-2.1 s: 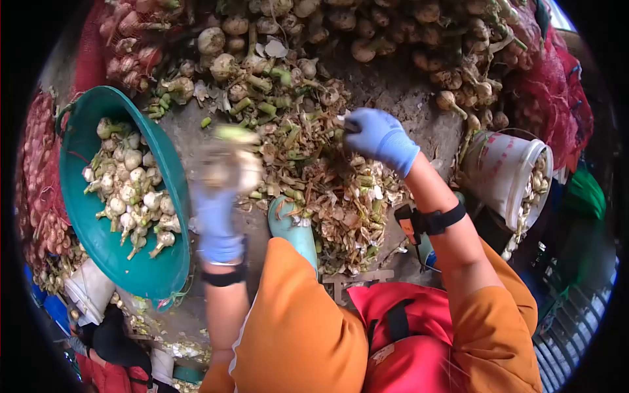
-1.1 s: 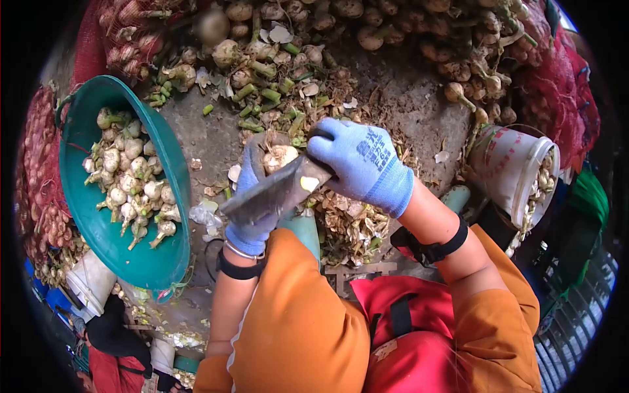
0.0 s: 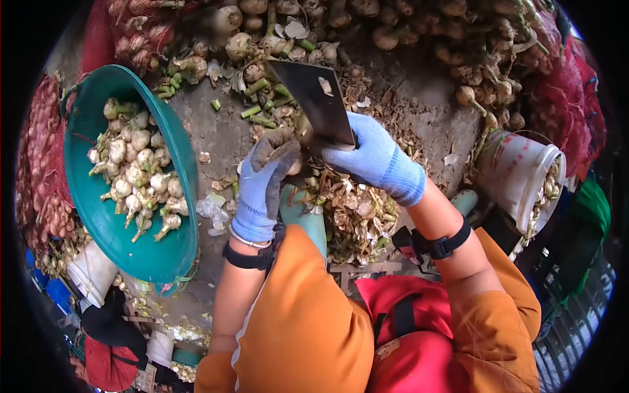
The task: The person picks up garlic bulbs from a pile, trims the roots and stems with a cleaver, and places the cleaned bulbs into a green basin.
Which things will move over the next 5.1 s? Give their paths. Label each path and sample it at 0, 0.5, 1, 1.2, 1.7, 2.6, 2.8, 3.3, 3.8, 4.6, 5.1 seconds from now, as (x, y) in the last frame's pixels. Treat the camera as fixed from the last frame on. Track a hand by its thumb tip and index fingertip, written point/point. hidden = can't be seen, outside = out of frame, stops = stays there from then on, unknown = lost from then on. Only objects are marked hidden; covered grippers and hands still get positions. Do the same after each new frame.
steel cleaver: (316, 100) (343, 92) (354, 69) (318, 52) (323, 73) (348, 82) (325, 133) (371, 48) (299, 181) (362, 124) (431, 101)
garlic bulb: (289, 161) (273, 162) (159, 164) (89, 191) hidden hidden hidden hidden hidden hidden hidden
garlic bulb: hidden hidden hidden hidden (313, 97) (305, 152) (297, 159) hidden hidden hidden hidden
garlic bulb: hidden hidden hidden hidden hidden hidden hidden hidden (296, 148) (305, 161) hidden
left hand: (279, 160)/(273, 132) (270, 142)/(277, 138) (136, 157)/(155, 128) (168, 139)/(184, 107) (292, 143)/(285, 125) (333, 174)/(287, 126) (286, 146)/(293, 134) (255, 128)/(274, 109) (314, 167)/(286, 127) (309, 155)/(297, 125) (350, 149)/(347, 127)
right hand: (315, 146)/(320, 143) (341, 164)/(332, 182) (358, 88)/(362, 76) (331, 63)/(334, 51) (322, 114)/(326, 110) (337, 125)/(338, 128) (323, 148)/(321, 133) (368, 63)/(370, 54) (345, 164)/(341, 144) (372, 134)/(372, 123) (415, 123)/(412, 119)

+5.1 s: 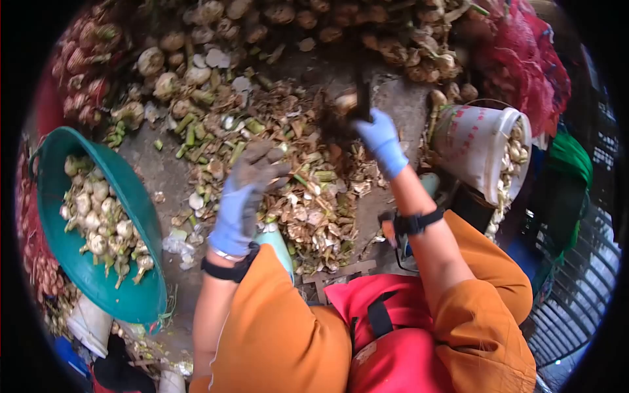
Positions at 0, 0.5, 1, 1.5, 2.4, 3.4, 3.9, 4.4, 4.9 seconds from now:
steel cleaver: (362, 93) (239, 209) (275, 95) (317, 74) (250, 118) (217, 192) (251, 162) (260, 113) (267, 83)
garlic bulb: (346, 104) (240, 176) (247, 169) (64, 245) hidden hidden hidden hidden hidden
garlic bulb: hidden (318, 58) (318, 58) (318, 58) (227, 130) (191, 188) (207, 191) (62, 243) hidden
left hand: (269, 168)/(269, 144) (271, 191)/(232, 153) (271, 180)/(228, 136) (122, 171)/(154, 135) (210, 178)/(196, 159) (238, 204)/(208, 174) (234, 189)/(227, 159) (114, 188)/(136, 151) (210, 159)/(213, 138)
right hand: (349, 121)/(347, 117) (279, 193)/(272, 171) (259, 146)/(263, 148) (327, 91)/(330, 82) (253, 128)/(253, 114) (249, 176)/(248, 161) (242, 177)/(243, 159) (337, 52)/(340, 42) (289, 94)/(287, 79)

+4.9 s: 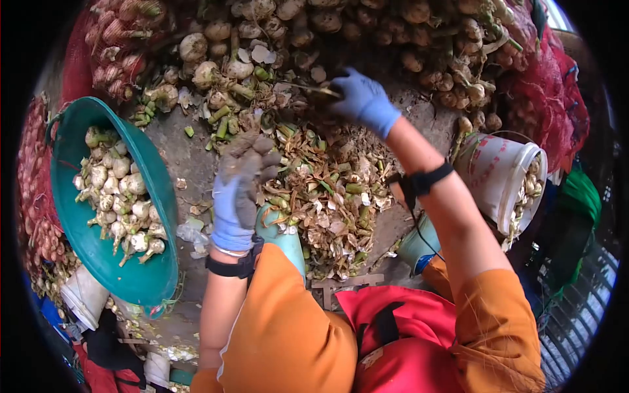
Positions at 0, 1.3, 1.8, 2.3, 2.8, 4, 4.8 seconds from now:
steel cleaver: (310, 89) (374, 106) (345, 95) (274, 214) (323, 103) (270, 191) (293, 149)
garlic bulb: hidden hidden (346, 113) (276, 174) (297, 168) hidden hidden
garlic bulb: hidden hidden hidden hidden hidden (272, 167) (260, 202)
left hand: (250, 155)/(253, 135) (141, 179)/(168, 142) (274, 163)/(262, 127) (315, 209)/(281, 160) (317, 193)/(274, 132) (287, 202)/(274, 164) (269, 217)/(260, 184)
right hand: (330, 103)/(329, 88) (378, 115)/(378, 106) (354, 128)/(353, 110) (314, 191)/(311, 169) (310, 139)/(307, 143) (312, 188)/(314, 166) (309, 159)/(310, 149)

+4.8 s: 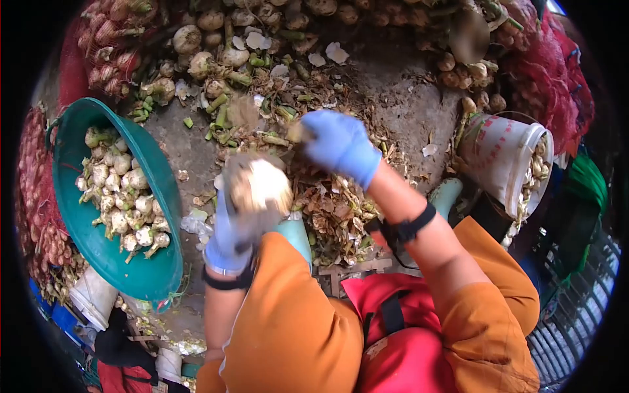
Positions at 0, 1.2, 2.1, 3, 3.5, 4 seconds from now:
steel cleaver: (293, 133) (280, 150) (279, 131) (575, 169) (416, 103) (266, 165)
garlic bulb: hidden (229, 148) (271, 192) (566, 216) hidden hidden
garlic bulb: (216, 88) (216, 88) (216, 88) (207, 81) (242, 107) (238, 153)
left hand: (269, 201)/(259, 168) (247, 158)/(236, 135) (268, 177)/(259, 148) (213, 85)/(199, 73) (248, 123)/(223, 101) (265, 176)/(240, 142)
right hand: (309, 142)/(309, 131) (291, 190)/(296, 177) (281, 162)/(279, 143) (574, 206)/(570, 203) (408, 151)/(408, 141) (309, 170)/(313, 148)

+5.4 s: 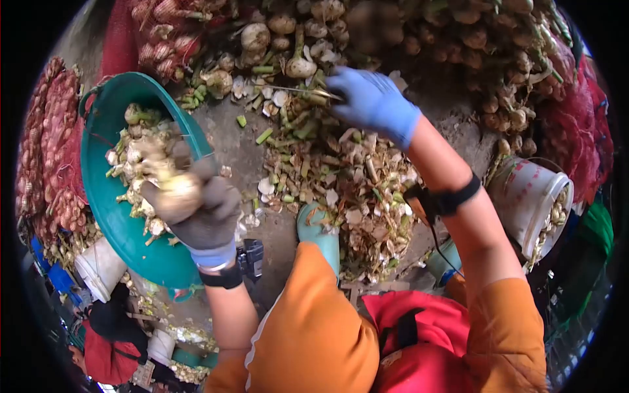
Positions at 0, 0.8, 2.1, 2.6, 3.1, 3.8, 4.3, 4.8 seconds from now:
steel cleaver: (300, 91) (315, 182) (262, 75) (317, 203) (308, 199) (343, 106) (328, 86) (308, 188)
garlic bulb: (300, 67) (312, 153) (125, 210) hidden hidden hidden hidden hidden
garlic bulb: hidden hidden hidden (312, 151) (309, 167) (218, 155) hidden hidden
garlic bulb: hidden hidden hidden hidden hidden hidden (309, 121) (304, 162)
left hand: (149, 184)/(179, 145) (337, 189)/(312, 148) (164, 155)/(206, 126) (334, 180)/(322, 146) (329, 188)/(304, 152) (192, 151)/(209, 122) (317, 154)/(297, 125) (324, 168)/(301, 145)
right hand: (333, 104)/(332, 95) (358, 170)/(358, 152) (298, 78)/(300, 67) (336, 218)/(337, 199) (351, 180)/(349, 160) (351, 118)/(355, 111) (320, 135)/(318, 135) (351, 172)/(352, 152)

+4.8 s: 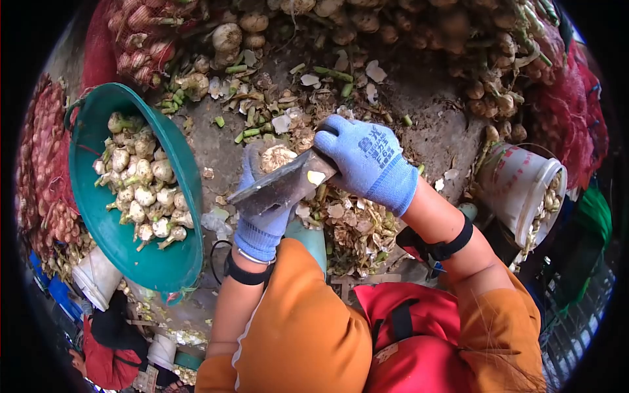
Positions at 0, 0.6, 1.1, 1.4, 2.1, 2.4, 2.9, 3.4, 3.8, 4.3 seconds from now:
steel cleaver: (280, 186) (303, 126) (313, 80) (275, 185) (326, 121) (303, 79) (297, 66) (283, 74) (272, 163) (276, 170)
garlic bulb: (278, 159) (258, 161) hidden hidden hidden hidden hidden hidden hidden hidden
garlic bulb: hidden hidden (342, 49) (287, 133) (290, 175) (276, 148) hidden hidden hidden hidden
garlic bulb: hidden hidden hidden hidden hidden hidden hidden (306, 48) (268, 138) (268, 153)
left hand: (298, 165)/(275, 142) (256, 152)/(256, 140) (201, 145)/(235, 122) (291, 158)/(293, 139) (319, 191)/(294, 159) (297, 147)/(275, 116) (154, 146)/(191, 100) (236, 135)/(268, 122) (276, 169)/(258, 138) (295, 185)/(268, 147)
right hand: (324, 167)/(323, 147) (319, 137)/(326, 129) (321, 84)/(327, 72) (306, 187)/(303, 165) (335, 132)/(340, 119) (305, 135)/(304, 130) (313, 80)/(316, 73) (300, 88)/(303, 77) (316, 158)/(319, 137) (320, 153)/(317, 134)

